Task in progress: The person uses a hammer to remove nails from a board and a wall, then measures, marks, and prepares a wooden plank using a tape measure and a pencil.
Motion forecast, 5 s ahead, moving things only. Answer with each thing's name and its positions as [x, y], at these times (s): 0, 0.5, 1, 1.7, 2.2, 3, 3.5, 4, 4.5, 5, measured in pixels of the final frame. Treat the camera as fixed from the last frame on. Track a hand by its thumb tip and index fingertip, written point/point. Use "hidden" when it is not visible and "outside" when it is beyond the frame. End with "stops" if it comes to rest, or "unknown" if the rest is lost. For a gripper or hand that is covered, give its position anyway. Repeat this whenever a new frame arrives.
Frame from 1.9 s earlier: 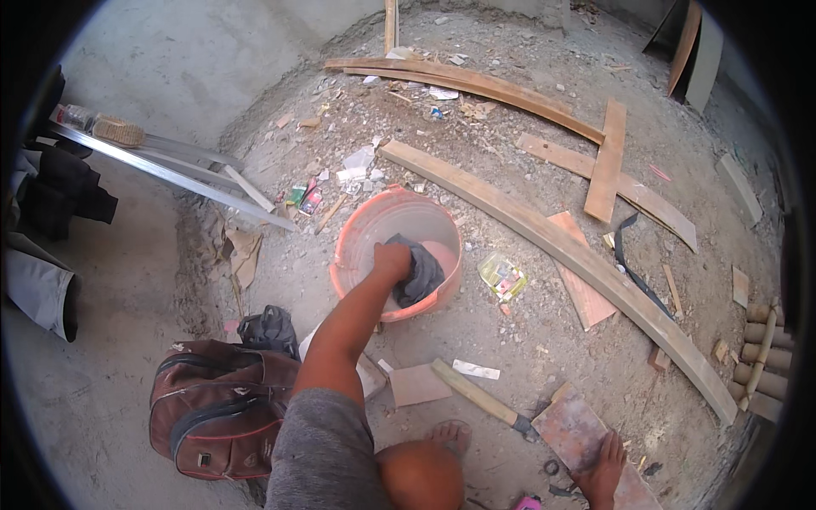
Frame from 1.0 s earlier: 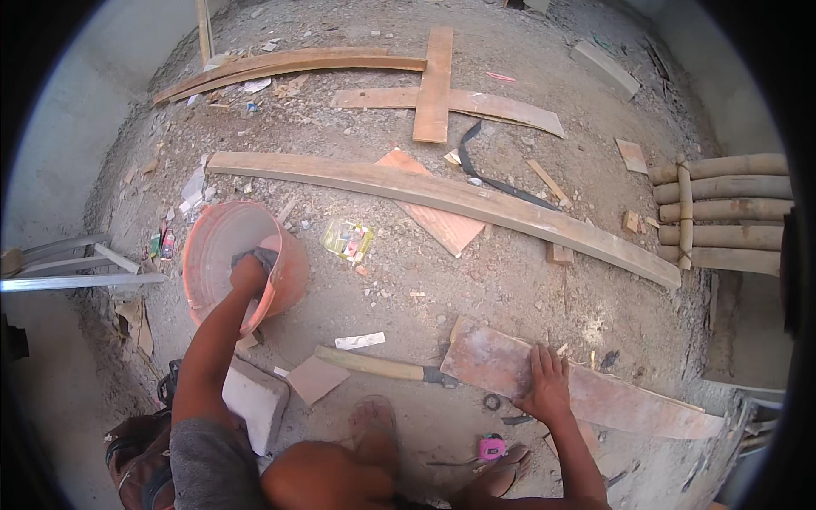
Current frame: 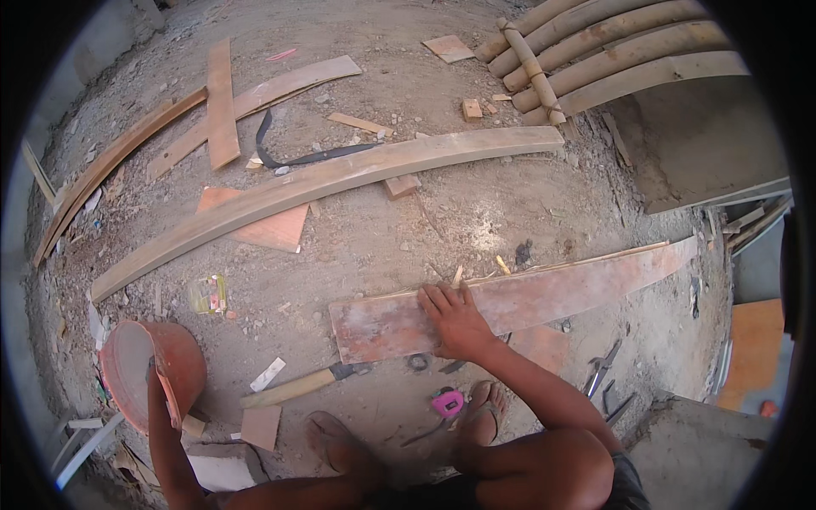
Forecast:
black plastic bag: hidden hidden [156, 379] [169, 362] [150, 377] [161, 376] [159, 370] [156, 382] [160, 376] [160, 376]
small bunch of nails: hidden hidden hidden hidden hidden hidden hidden hidden [152, 320] [226, 279]
left hand: [161, 359]/[163, 360] [176, 331]/[170, 331] [150, 361]/[148, 364] [168, 353]/[163, 358] [171, 358]/[166, 355] [179, 361]/[176, 357] [178, 363]/[175, 359] [144, 381]/[139, 382] [152, 319]/[157, 323] [223, 278]/[232, 272]

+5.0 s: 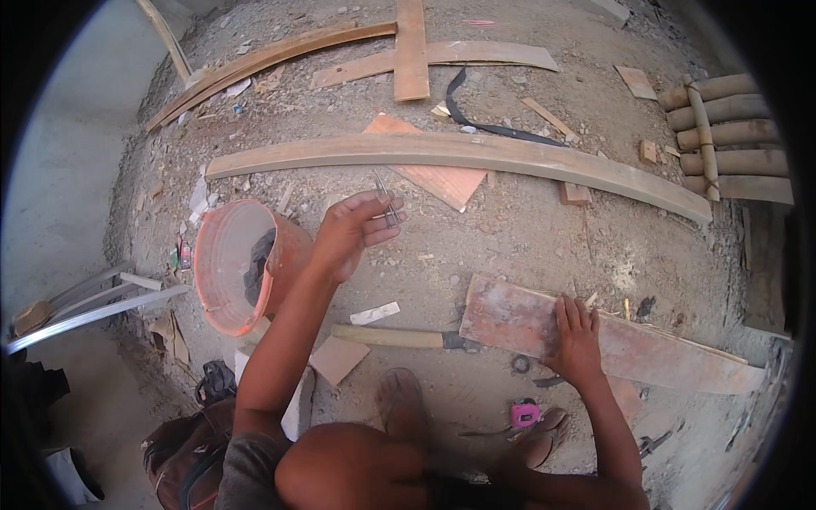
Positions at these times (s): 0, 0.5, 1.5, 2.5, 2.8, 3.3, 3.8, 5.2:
black plastic bag: [259, 268] [259, 268] [281, 254] [281, 260] [281, 257] [279, 249] [260, 260] [260, 260]
small bunch of nails: [386, 204] [360, 177] [275, 253] hidden hidden hidden [250, 214] [505, 284]
left hand: [385, 201]/[394, 200] [361, 187]/[367, 181] [262, 263]/[264, 261] [292, 252]/[293, 252] [291, 254]/[293, 255] [282, 255]/[280, 253] [247, 212]/[253, 215] [514, 294]/[514, 290]
right hand: [546, 359]/[563, 302] [546, 360]/[561, 300] [564, 345]/[573, 300] [554, 345]/[567, 300] [555, 357]/[572, 302] [556, 358]/[573, 301] [551, 359]/[568, 301] [452, 360]/[441, 338]

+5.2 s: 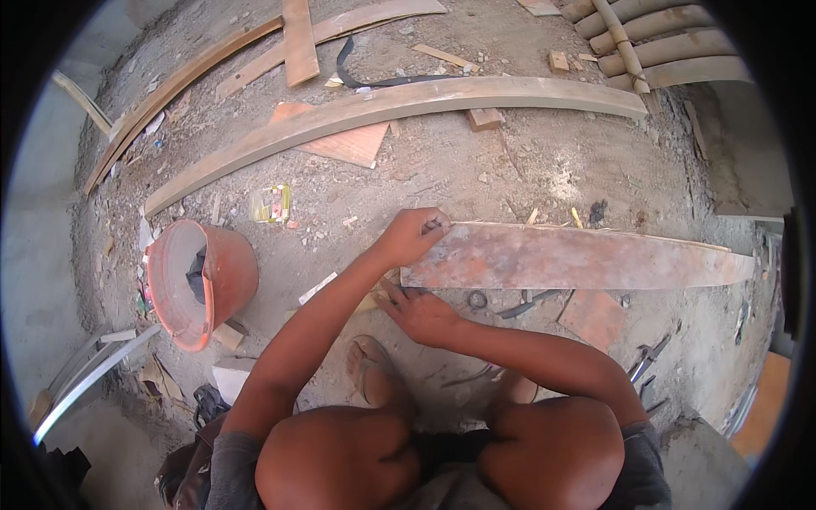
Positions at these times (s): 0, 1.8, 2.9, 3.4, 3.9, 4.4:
wooden-handled hatchet hammer: [370, 302] [588, 298] [572, 276] [574, 278] [573, 281] [509, 286]
small bunch of nails: [433, 226] [438, 245] [387, 244] [413, 232] stops
left hand: [445, 232]/[445, 229] [433, 247]/[435, 237] [391, 246]/[393, 234] [411, 237]/[409, 235] [414, 239]/[413, 232] [414, 239]/[415, 232]
right hand: [405, 315]/[387, 296] [584, 330]/[595, 291] [577, 309]/[586, 259] [577, 311]/[585, 261] [577, 309]/[584, 264] [510, 308]/[513, 280]

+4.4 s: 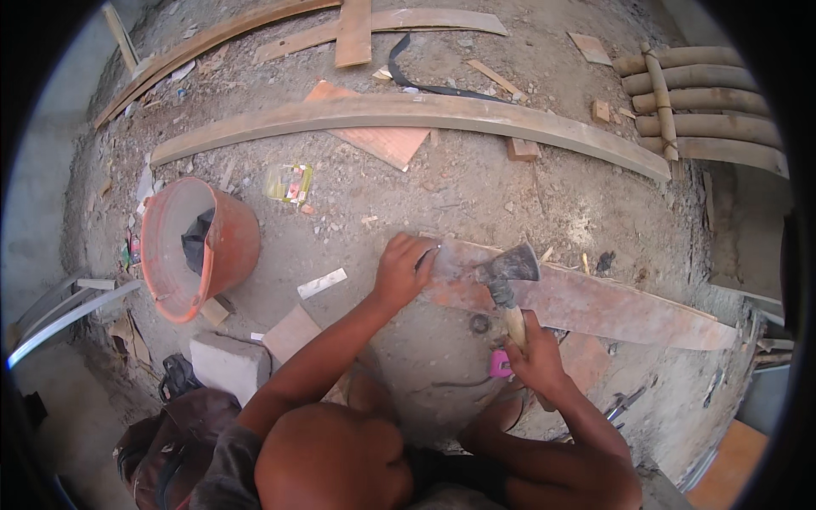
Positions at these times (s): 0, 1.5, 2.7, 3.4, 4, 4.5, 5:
wooden-handled hatchet hammer: [513, 316] [485, 292] [518, 299] [483, 286] [520, 360] [506, 388] [582, 401]
long reddish plywood board: [569, 300] [569, 300] [569, 300] [569, 300] [574, 301] [581, 309] [545, 305]
small bunch of nails: [433, 249] [424, 245] [425, 242] [412, 241] hidden hidden hidden
left hand: [431, 252]/[434, 245] [426, 247]/[423, 239] [424, 244]/[422, 239] [417, 248]/[417, 236] [474, 314]/[496, 258] [357, 291]/[382, 233] [314, 285]/[333, 227]
right hand: [511, 339]/[519, 312] [490, 319]/[503, 303] [496, 311]/[504, 308] [496, 315]/[507, 311] [510, 380]/[515, 368] [511, 407]/[522, 392] [589, 390]/[619, 362]

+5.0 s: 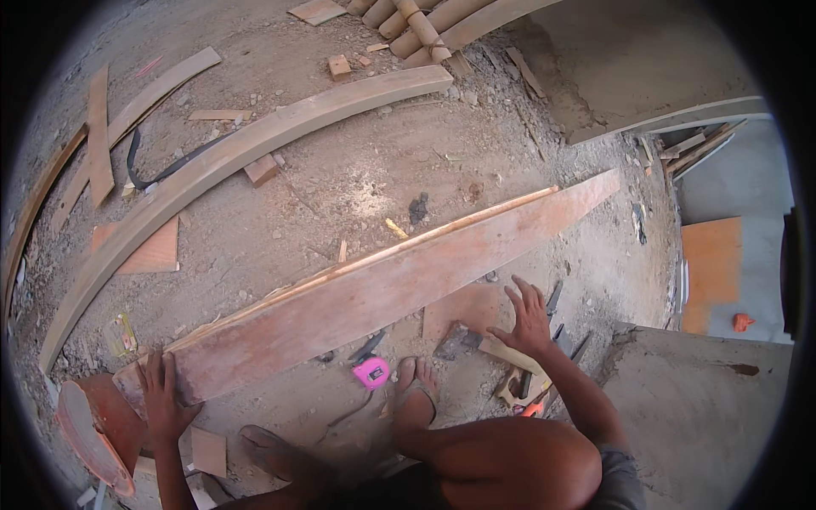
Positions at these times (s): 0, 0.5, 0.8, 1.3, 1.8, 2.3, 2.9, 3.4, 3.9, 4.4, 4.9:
wooden-handled hatchet hammer: [497, 351] [497, 351] [497, 351] [497, 351] [497, 351] [497, 351] [497, 351] [497, 351] [497, 351] [509, 346] [443, 341]
long reddish plywood board: [389, 288] [356, 311] [353, 318] [356, 314] [350, 317] [360, 318] [352, 317] [345, 322] [317, 329] stops
single metal nail: hidden hidden hidden hidden hidden hidden hidden hidden [233, 275] [220, 360] [208, 376]
left hand: [191, 403]/[164, 353] [196, 406]/[171, 352] [199, 409]/[175, 355] [199, 407]/[175, 353] [222, 405]/[199, 349] [225, 405]/[203, 350] [227, 403]/[202, 348] [209, 333]/[201, 317] [239, 300]/[236, 294] [223, 362]/[217, 356] [209, 374]/[203, 367]
right hand: [494, 332]/[506, 290] [498, 286]/[467, 229] [497, 294]/[469, 238] [491, 288]/[465, 233] [516, 273]/[492, 222] [510, 278]/[489, 229] [511, 274]/[489, 224] [517, 279]/[502, 225] [497, 331]/[505, 301] [509, 350]/[515, 333] [447, 340]/[447, 313]

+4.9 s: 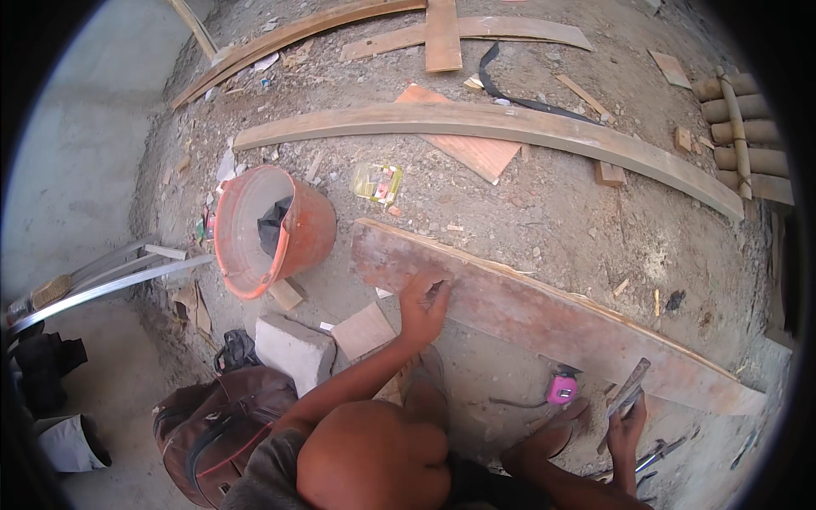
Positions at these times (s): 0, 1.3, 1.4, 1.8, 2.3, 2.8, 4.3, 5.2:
wooden-handled hatchet hammer: [622, 405] [607, 364] [608, 366] [609, 365] [608, 366] [609, 366] [489, 308] [483, 347]
single metal nail: [445, 283] [446, 264] [445, 267] [441, 264] [442, 263] [453, 269] [458, 268] hidden
left hand: [447, 283]/[448, 274] [447, 269]/[446, 262] [446, 272]/[445, 266] [438, 274]/[439, 267] [446, 268]/[445, 253] [453, 273]/[450, 267] [457, 283]/[458, 268] [451, 230]/[443, 233]
right hand: [614, 407]/[630, 388] [602, 368]/[615, 357] [601, 368]/[614, 358] [602, 367]/[615, 359] [602, 367]/[613, 357] [602, 368]/[616, 356] [497, 327]/[508, 294] [497, 373]/[505, 342]

